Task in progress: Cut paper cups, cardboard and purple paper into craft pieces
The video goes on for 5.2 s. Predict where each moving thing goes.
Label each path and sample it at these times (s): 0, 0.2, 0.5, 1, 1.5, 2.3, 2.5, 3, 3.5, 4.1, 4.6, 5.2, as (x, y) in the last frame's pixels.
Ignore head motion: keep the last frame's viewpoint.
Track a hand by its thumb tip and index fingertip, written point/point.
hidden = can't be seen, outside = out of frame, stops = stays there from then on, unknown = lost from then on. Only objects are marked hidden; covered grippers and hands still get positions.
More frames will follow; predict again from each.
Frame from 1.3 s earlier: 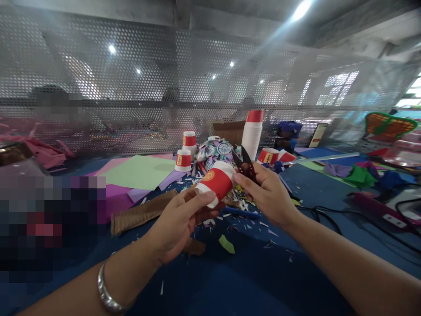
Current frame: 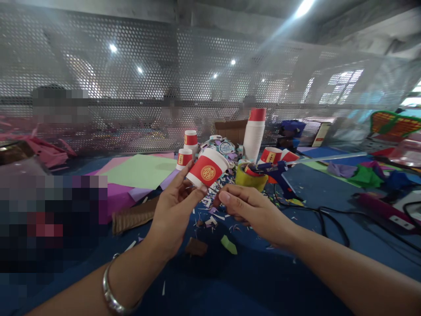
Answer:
red and white paper cup: (208, 169) (207, 169) (205, 169) (201, 170) (204, 172) (204, 171) (205, 173) (217, 180) (216, 177) stops
small dark scissors: (218, 196) (218, 196) (214, 191) (213, 195) (214, 193) (215, 195) (215, 195) (219, 202) (222, 202) (223, 203) (223, 201) (220, 199)
left hand: (211, 186)/(195, 162) (210, 184)/(198, 164) (210, 186)/(192, 176) (210, 189)/(189, 181) (211, 189)/(192, 182) (209, 191)/(192, 178) (208, 191)/(192, 178) (219, 199)/(201, 184) (219, 192)/(202, 185) (219, 194)/(202, 187) (218, 196)/(202, 188) (210, 186)/(204, 179)
right hand: (218, 191)/(223, 211) (218, 190)/(222, 211) (218, 190)/(222, 213) (217, 192)/(225, 214) (218, 191)/(225, 214) (218, 193)/(226, 218) (219, 193)/(226, 217) (220, 187)/(222, 213) (220, 186)/(225, 214) (221, 188)/(229, 216) (221, 187)/(231, 216) (221, 189)/(233, 215)

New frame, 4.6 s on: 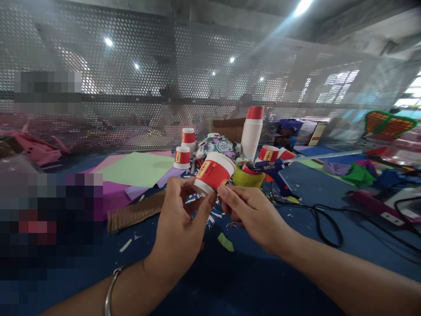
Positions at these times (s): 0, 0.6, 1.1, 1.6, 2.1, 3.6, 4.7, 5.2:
small dark scissors: (220, 199) (217, 197) (218, 193) (216, 192) (220, 199) (220, 198) (217, 194) (215, 191)
left hand: (214, 194)/(199, 186) (206, 184)/(200, 177) (211, 188)/(201, 179) (211, 192)/(200, 178) (217, 196)/(200, 179) (215, 191)/(199, 175) (211, 193)/(201, 186) (217, 198)/(199, 179)

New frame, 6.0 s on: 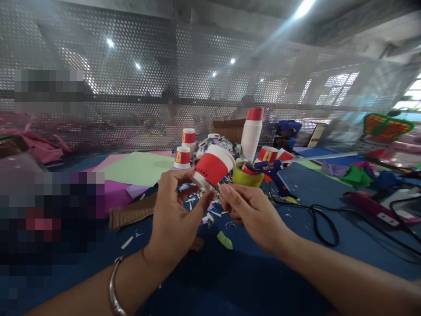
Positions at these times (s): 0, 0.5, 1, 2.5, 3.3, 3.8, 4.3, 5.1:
red and white paper cup: (213, 167) (212, 164) (217, 172) (212, 168) (216, 175) (217, 170) (215, 172) (216, 174)
small dark scissors: (215, 189) (215, 190) (219, 197) (216, 191) (218, 201) stops
left hand: (213, 192)/(194, 174) (213, 191)/(193, 173) (216, 194)/(200, 182) (213, 190)/(196, 180) (213, 200)/(203, 188) (214, 187)/(204, 179) (214, 188)/(201, 181) (216, 191)/(204, 183)

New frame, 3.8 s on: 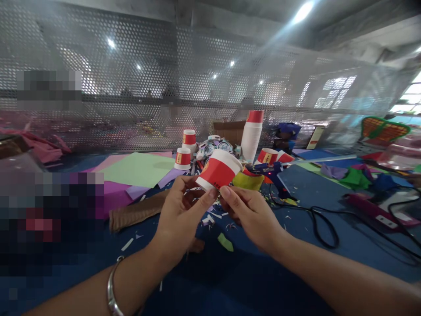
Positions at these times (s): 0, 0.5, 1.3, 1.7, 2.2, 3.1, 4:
red and white paper cup: (218, 172) (216, 173) (217, 175) (216, 175) (217, 172) (210, 167) (218, 174)
left hand: (216, 189)/(205, 181) (215, 190)/(203, 183) (217, 193)/(205, 184) (218, 193)/(203, 181) (213, 187)/(204, 181) (212, 189)/(191, 177) (211, 189)/(200, 185)

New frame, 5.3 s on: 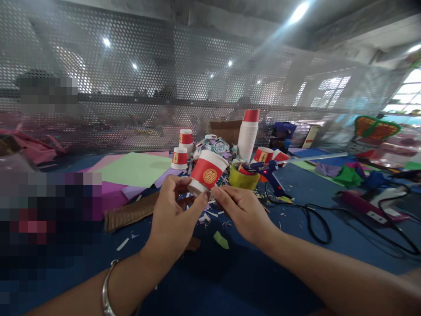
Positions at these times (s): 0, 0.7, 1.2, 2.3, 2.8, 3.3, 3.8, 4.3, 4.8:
red and white paper cup: (207, 173) (219, 171) (219, 171) (219, 171) (219, 171) (221, 172) (228, 174) (266, 122) (264, 133)
small dark scissors: (212, 195) (210, 189) (209, 191) (234, 169) (244, 164) (241, 165) (238, 173) (285, 123) (277, 128)
white round cup bottom: hidden (199, 184) (200, 188) (200, 185) (189, 219) (186, 221) stops
left hand: (210, 190)/(192, 184) (211, 194)/(192, 178) (214, 197)/(190, 178) (203, 194)/(197, 194) (194, 211)/(193, 216) (214, 171)/(219, 171) (213, 177)/(222, 173) (201, 172)/(201, 163) (201, 172)/(202, 163)
right hand: (213, 188)/(226, 209) (213, 192)/(222, 209) (212, 195)/(217, 211) (232, 167)/(235, 189) (241, 161)/(244, 182) (241, 160)/(245, 177) (228, 177)/(229, 180) (270, 126)/(273, 129) (273, 133)/(274, 136)

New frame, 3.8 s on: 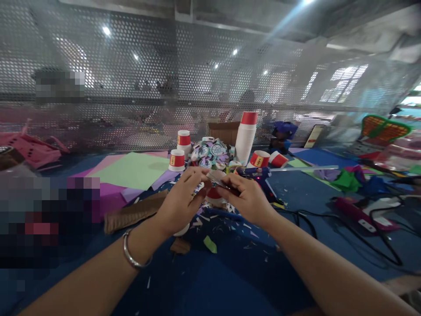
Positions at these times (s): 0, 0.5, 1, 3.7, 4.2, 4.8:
red and white paper cup: (216, 189) (260, 138) (263, 153) stops
small dark scissors: (228, 183) (279, 132) (271, 137) (334, 124) (300, 174) (218, 187)
red and white paper cup: (177, 160) (177, 160) (177, 160) (177, 160) (180, 158) (199, 183)
left hand: (204, 188)/(212, 184) (193, 182)/(193, 173) (193, 182)/(194, 173) (174, 174)/(173, 165) (185, 158)/(181, 151) (183, 190)/(178, 185)
right hand: (219, 188)/(220, 191) (264, 135)/(267, 137) (267, 142)/(268, 144) (310, 126)/(315, 139) (281, 180)/(284, 185) (209, 193)/(214, 197)

